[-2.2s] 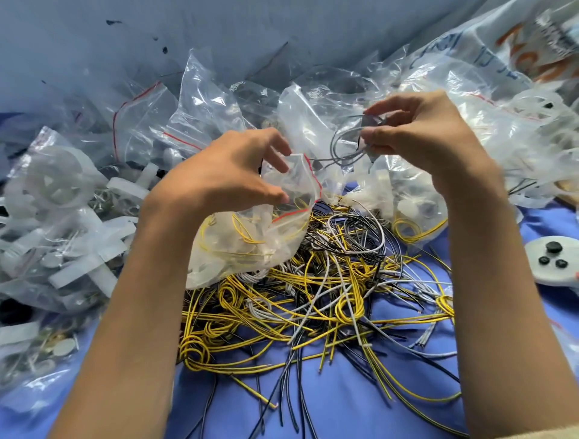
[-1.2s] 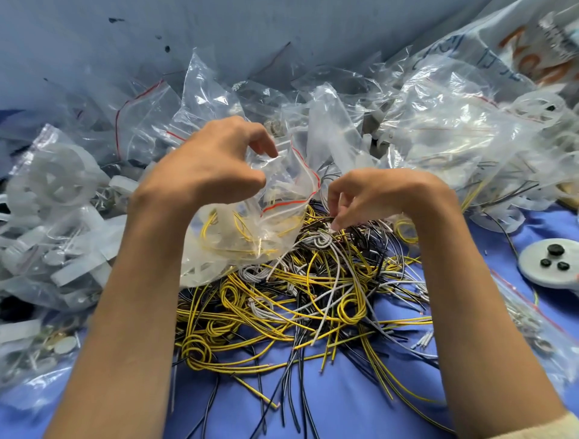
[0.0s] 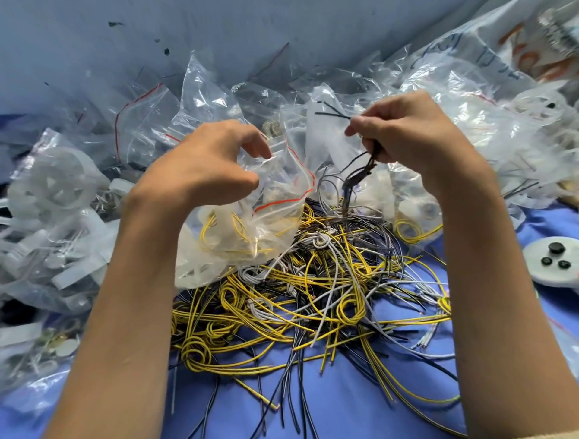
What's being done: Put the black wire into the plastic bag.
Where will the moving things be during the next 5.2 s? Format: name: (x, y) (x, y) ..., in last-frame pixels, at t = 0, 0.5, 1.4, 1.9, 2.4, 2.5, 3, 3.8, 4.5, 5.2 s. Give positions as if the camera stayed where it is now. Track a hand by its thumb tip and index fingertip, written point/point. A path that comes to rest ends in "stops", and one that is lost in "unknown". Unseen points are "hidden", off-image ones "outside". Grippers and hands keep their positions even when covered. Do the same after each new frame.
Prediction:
clear zip bag with red seal holding wires and white parts: (249, 228) (259, 240) (259, 238) (256, 235) (259, 236) (259, 238) (255, 236) (253, 234) (248, 232) (240, 232)
knotted black wire: (360, 170) (334, 156) (312, 165) (306, 154) (299, 136) (301, 151) (307, 137) (342, 103) (301, 171) (278, 187)
left hand: (245, 171)/(276, 155) (339, 172)/(321, 181) (307, 170)/(305, 178) (297, 163)/(294, 182) (297, 142)/(298, 160) (303, 156)/(297, 174) (303, 141)/(288, 167) (323, 191)/(309, 192) (277, 164)/(301, 148) (283, 150)/(302, 142)
right hand: (350, 120)/(344, 132) (342, 105)/(328, 114) (326, 144)/(324, 167) (337, 132)/(333, 158) (306, 159)/(282, 145) (300, 189)/(281, 157) (294, 146)/(286, 162) (326, 114)/(308, 109) (298, 183)/(323, 195) (272, 195)/(272, 193)

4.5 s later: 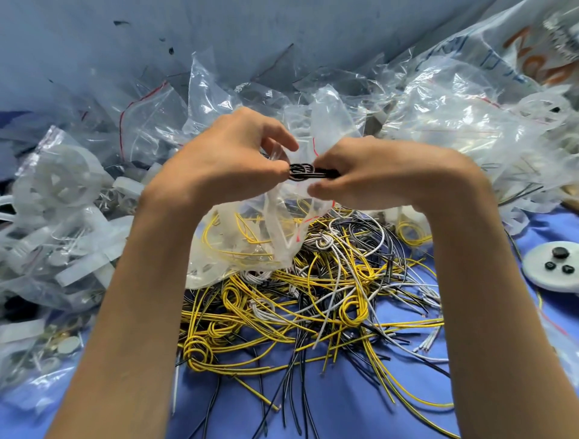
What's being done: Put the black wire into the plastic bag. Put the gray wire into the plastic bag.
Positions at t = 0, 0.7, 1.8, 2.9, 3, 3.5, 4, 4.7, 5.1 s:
knotted gray wire: (324, 243) (324, 243) (324, 243) (324, 243) (325, 244) (329, 165) (313, 156) (300, 162) (300, 146)
knotted black wire: (306, 172) (282, 187) (227, 218) (224, 233) (226, 235) (225, 234) (226, 236) (233, 243) (231, 241)
left hand: (282, 164)/(306, 149) (288, 151)/(307, 143) (286, 157)/(312, 151) (255, 175)/(278, 155) (256, 175)/(279, 156) (253, 171)/(279, 154) (309, 135)/(300, 170) (302, 167)/(283, 177) (302, 147)/(288, 169)
right hand: (303, 183)/(328, 197) (276, 195)/(276, 194) (246, 221)/(231, 218) (323, 241)/(331, 233) (319, 252)/(334, 240) (328, 168)/(335, 171) (305, 151)/(313, 165) (306, 147)/(308, 165) (311, 126)/(329, 153)

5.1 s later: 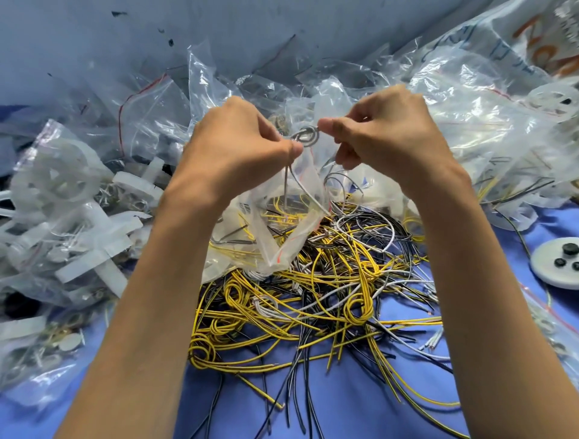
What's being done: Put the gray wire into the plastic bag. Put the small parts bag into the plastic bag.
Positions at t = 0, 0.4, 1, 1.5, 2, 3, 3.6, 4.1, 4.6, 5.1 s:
clear zip bag with red seal holding wires and white parts: (261, 226) (261, 226) (254, 229) (239, 230) (240, 227) (241, 233) (241, 228) (224, 225) (202, 220) (214, 213)
knotted gray wire: (305, 139) (303, 129) (294, 180) (260, 207) (232, 229) (230, 230) (223, 228) hidden hidden hidden
left hand: (306, 140)/(291, 163) (310, 136)/(303, 158) (287, 141)/(314, 138) (299, 143)/(329, 140) (295, 147)/(327, 142) (274, 161)/(305, 163) (237, 193)/(260, 172) (212, 196)/(241, 179) (168, 189)/(191, 199) (220, 150)/(231, 141)
right hand: (316, 118)/(333, 147) (302, 102)/(305, 126) (289, 162)/(283, 191) unknown

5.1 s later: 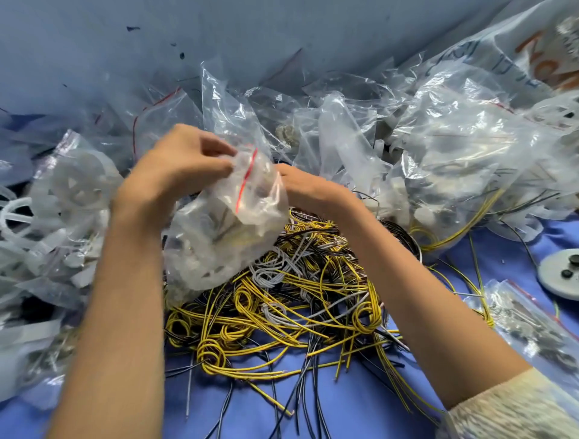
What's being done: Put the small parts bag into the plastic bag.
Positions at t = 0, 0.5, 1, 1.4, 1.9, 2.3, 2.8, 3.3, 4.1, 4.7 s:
clear zip bag with red seal holding wires and white parts: (224, 222) (335, 146) (279, 184) (262, 178) (288, 185) (292, 177) (294, 180) (294, 181) (305, 162) (309, 140)
left hand: (232, 162)/(242, 153) (232, 131)/(252, 102) (205, 206)/(209, 207) (203, 190)/(211, 202) (219, 200)/(227, 204) (227, 175)/(222, 188) (238, 189)/(235, 191) (244, 190)/(244, 188) (300, 154)/(299, 134) (273, 111)/(310, 66)
right hand: (246, 188)/(236, 195) (357, 135)/(353, 124) (307, 158)/(300, 99) (259, 205)/(274, 178) (310, 184)/(301, 194) (325, 163)/(326, 170) (326, 168)/(327, 176) (328, 169)/(328, 178) (334, 144)/(332, 157) (289, 169)/(288, 171)

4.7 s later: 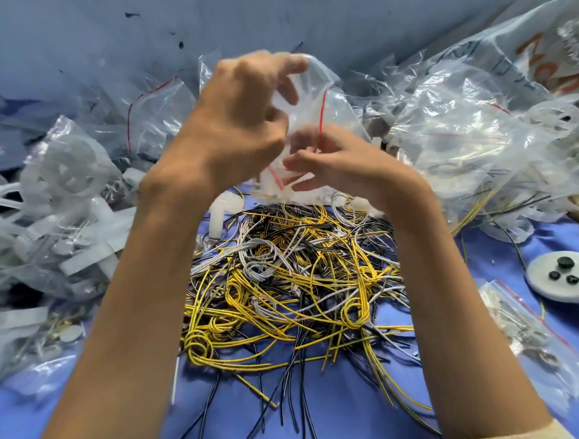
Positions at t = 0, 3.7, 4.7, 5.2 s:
clear zip bag with red seal holding wires and white parts: (303, 131) (278, 220) (269, 220) (265, 213)
small clear bag of metal parts: (529, 337) (355, 140) (332, 139) (348, 125)
left hand: (267, 101)/(306, 56) (338, 143)/(341, 163) (288, 172)/(294, 175) (307, 149)/(300, 154)
right hand: (282, 161)/(281, 163) (329, 158)/(335, 149) (323, 150)/(340, 153) (355, 103)/(359, 120)

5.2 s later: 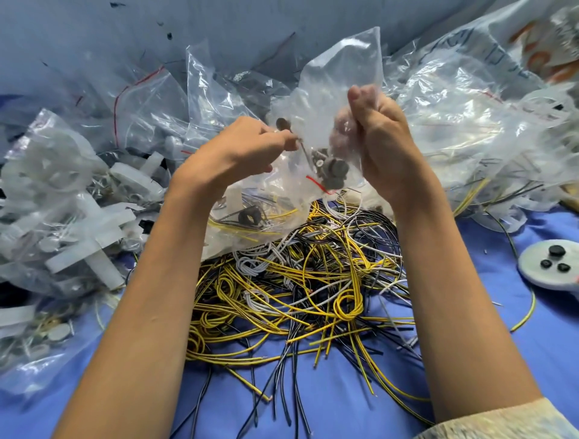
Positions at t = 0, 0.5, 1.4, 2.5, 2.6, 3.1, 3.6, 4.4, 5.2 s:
clear zip bag with red seal holding wires and white parts: (255, 206) (257, 207) (251, 207) (249, 200) (251, 205) (262, 213) (259, 210) (272, 215) (199, 216)
small clear bag of metal parts: (337, 113) (317, 143) (311, 146) (293, 143) (273, 180) (267, 204) (261, 198) (263, 208) hidden
left hand: (297, 140)/(290, 145) (283, 135)/(292, 124) (285, 147)/(280, 143) (284, 115)/(303, 90) (287, 119)/(310, 94) (319, 136)/(337, 112) (304, 121)/(319, 98) (323, 135)/(342, 108) (311, 252)/(304, 219)
right hand: (346, 91)/(349, 109) (307, 157)/(312, 165) (296, 184)/(302, 182) (280, 162)/(263, 156) (281, 168)/(273, 187) (285, 195)/(283, 205) (288, 166)/(275, 153) (272, 197)/(267, 201) (360, 166)/(316, 159)

